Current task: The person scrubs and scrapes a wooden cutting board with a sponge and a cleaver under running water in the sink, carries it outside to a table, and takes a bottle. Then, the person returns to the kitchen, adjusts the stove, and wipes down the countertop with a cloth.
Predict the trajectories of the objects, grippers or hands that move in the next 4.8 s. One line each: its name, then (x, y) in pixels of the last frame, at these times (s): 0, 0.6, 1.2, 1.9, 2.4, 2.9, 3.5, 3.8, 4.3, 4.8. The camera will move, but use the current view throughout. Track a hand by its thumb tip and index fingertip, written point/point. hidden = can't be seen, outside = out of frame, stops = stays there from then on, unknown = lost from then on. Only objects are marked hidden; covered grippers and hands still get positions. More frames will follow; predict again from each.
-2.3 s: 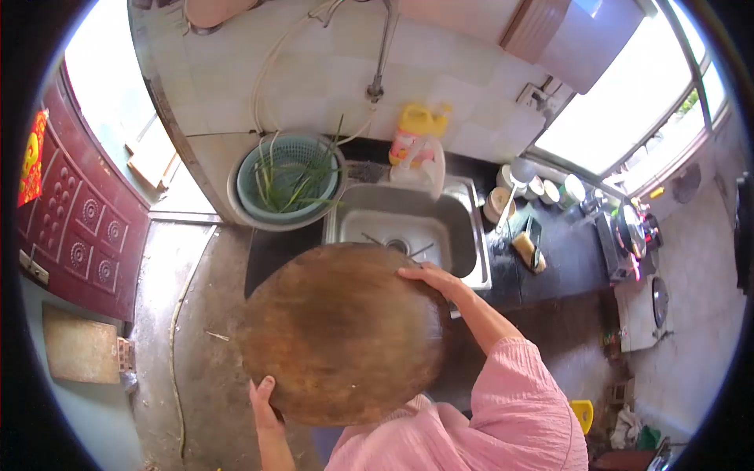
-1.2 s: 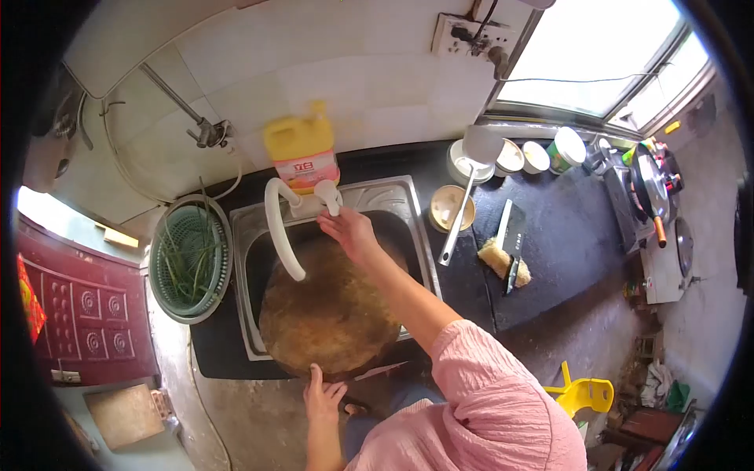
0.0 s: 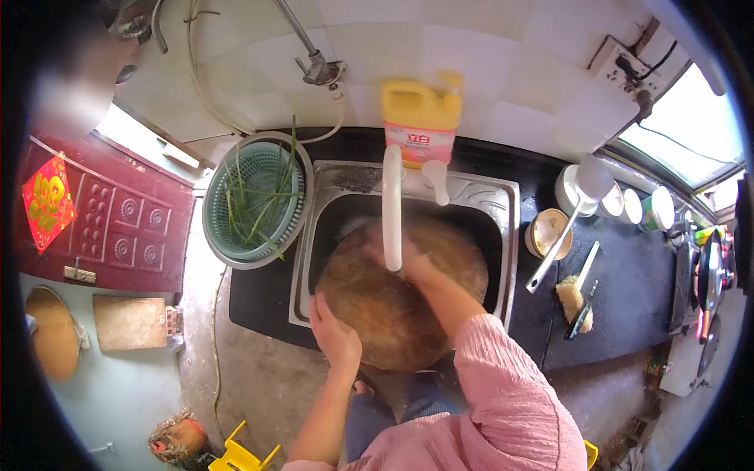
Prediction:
round wooden cutting board: (401, 294) (400, 295) (406, 291) (407, 299) (419, 315) (420, 303) (418, 295) (420, 294) (418, 296) (413, 298)
cleaver with black handle: (587, 280) (587, 280) (587, 280) (619, 284) (341, 328) (366, 257) (421, 266) (446, 270) (468, 291) hidden
left hand: (335, 321)/(321, 295) (347, 313)/(337, 293) (418, 283)/(405, 261) (352, 334)/(345, 307) (399, 365)/(383, 348) (364, 284)/(354, 283) (394, 258)/(391, 255) (418, 279)/(412, 278) (442, 309)/(432, 305) (419, 320)/(409, 318)
right hand: (371, 254)/(376, 240) (421, 261)/(432, 241) (554, 324)/(553, 320) (596, 333)/(598, 333) (413, 406)/(416, 385) (466, 349)/(468, 341) (470, 328)/(486, 308) stops

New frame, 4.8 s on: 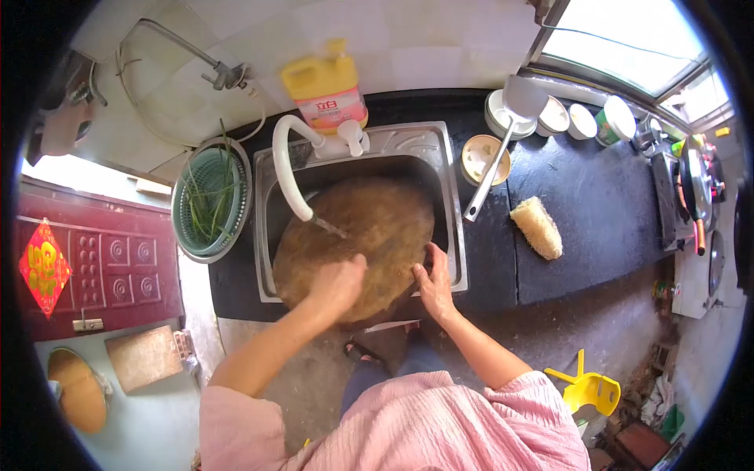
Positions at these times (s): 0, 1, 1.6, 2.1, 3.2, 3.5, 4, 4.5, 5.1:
cleaver with black handle: hidden hidden hidden hidden hidden (327, 209) hidden hidden (368, 228)
left hand: (358, 268)/(350, 269) (279, 306)/(275, 303) (295, 328)/(290, 326) (305, 299)/(301, 298) (375, 265)/(369, 264) (338, 230)/(332, 229) (352, 216)/(346, 216) (362, 206)/(360, 204) (355, 248)/(346, 247)
right hand: (418, 267)/(432, 243) (425, 247)/(433, 235) (425, 247)/(433, 234) (424, 246)/(433, 234) (423, 247)/(435, 234) (426, 240)/(437, 229) (425, 238)/(437, 228) (424, 238)/(437, 228) (433, 237)/(436, 227)

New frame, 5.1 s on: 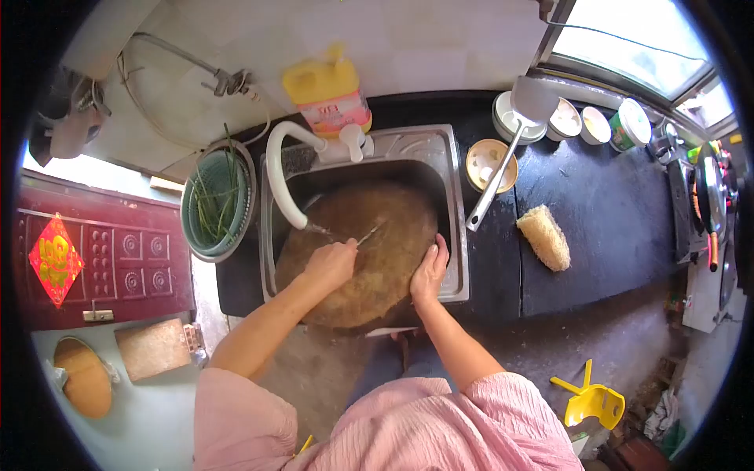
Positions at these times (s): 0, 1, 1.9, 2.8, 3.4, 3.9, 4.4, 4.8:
cleaver with black handle: (366, 235) (339, 283) (305, 270) hidden hidden hidden hidden hidden
black stove knob: hidden hidden hidden (717, 292) (696, 261) stops
left hand: (353, 254)/(345, 253) (319, 307)/(314, 299) (287, 276)/(280, 284) (306, 247)/(299, 238) (340, 303)/(325, 287) (378, 305)/(364, 291) (405, 298)/(385, 290) (389, 302)/(370, 294)
right hand: (435, 245)/(438, 235) (427, 252)/(437, 242) (427, 251)/(437, 241) (536, 295)/(530, 297) (691, 270)/(695, 266) (693, 264)/(697, 260) stops

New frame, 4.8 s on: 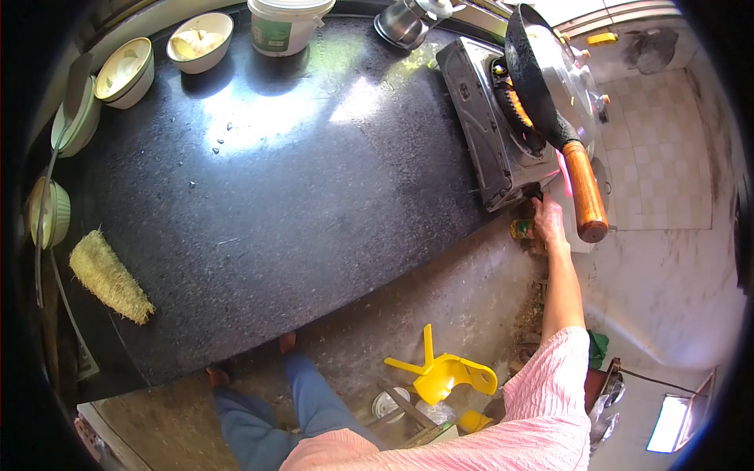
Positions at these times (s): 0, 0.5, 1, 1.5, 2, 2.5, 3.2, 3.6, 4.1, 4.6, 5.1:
right hand: (535, 200)/(540, 196) (532, 202)/(544, 191) (377, 320)/(372, 290) (100, 419)/(90, 409) (55, 355)/(54, 350) (54, 341)/(53, 336) unknown

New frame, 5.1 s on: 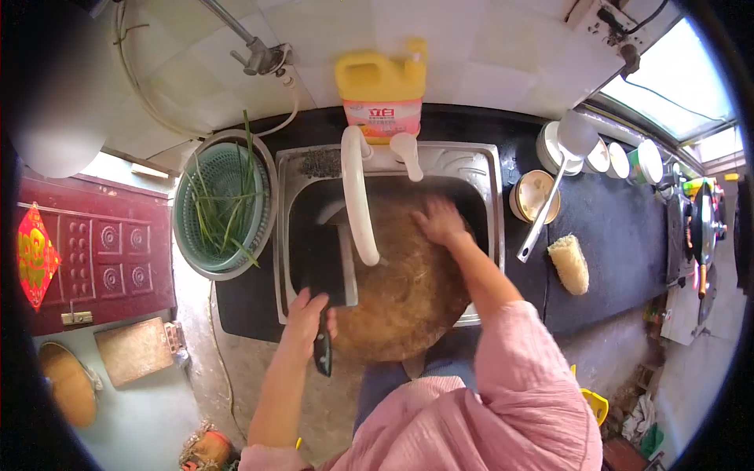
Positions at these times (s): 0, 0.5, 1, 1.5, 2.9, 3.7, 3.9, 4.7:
cleaver with black handle: (329, 271) (388, 232) (331, 281) (329, 298) (369, 282) (362, 290) (360, 287) (331, 299)
steel wool scrubber: (320, 162) (320, 162) (320, 162) (320, 162) (383, 264) (391, 245) (393, 240) (359, 221)
left hand: (326, 295)/(324, 294) (385, 227)/(388, 238) (324, 301)/(320, 301) (331, 312)/(330, 308) (358, 326)/(354, 325) (348, 335)/(345, 335) (347, 331)/(345, 334) (328, 328)/(325, 334)
right hand: (411, 217)/(423, 200) (365, 339)/(358, 309) (372, 279)/(368, 257) (333, 295)/(326, 252) (391, 262)/(383, 262) (394, 221)/(389, 224) (400, 234)/(399, 234) (351, 235)/(346, 218)

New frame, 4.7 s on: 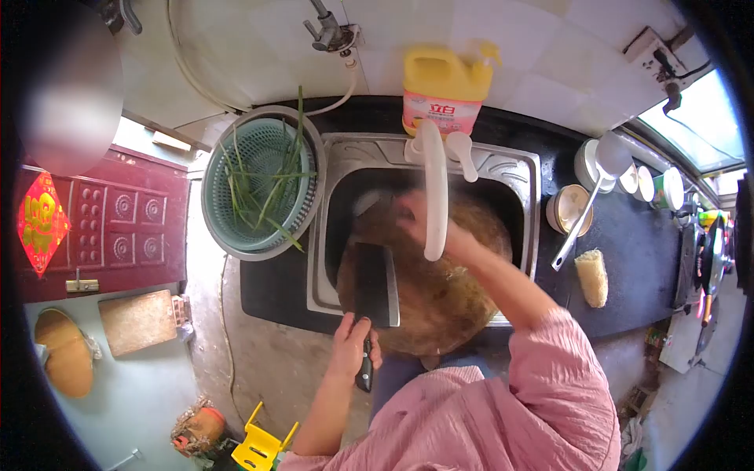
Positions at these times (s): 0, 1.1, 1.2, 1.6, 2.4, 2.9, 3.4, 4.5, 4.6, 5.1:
cleaver with black handle: (375, 290) (377, 287) (384, 283) (385, 295) (360, 293) (350, 282) (337, 272) (335, 267) (331, 270) (345, 272)
steel wool scrubber: (398, 213) (441, 232) (444, 234) (369, 281) (424, 267) (448, 260) (377, 276) hidden hidden (414, 310)
left hand: (368, 320)/(364, 325) (367, 321)/(364, 310) (361, 332)/(360, 307) (362, 353)/(378, 322) (346, 351)/(348, 324) (343, 346)/(337, 318) (335, 342)/(326, 312) (334, 341)/(321, 313) (333, 343)/(320, 316) (343, 340)/(332, 314)
right hand: (396, 227)/(392, 210) (415, 231)/(414, 226) (439, 226)/(438, 220) (382, 282)/(378, 277) (430, 293)/(423, 268) (455, 263)/(443, 250) (379, 276)/(374, 266) (475, 221)/(474, 208) (435, 216)/(433, 205) (432, 319)/(421, 311)

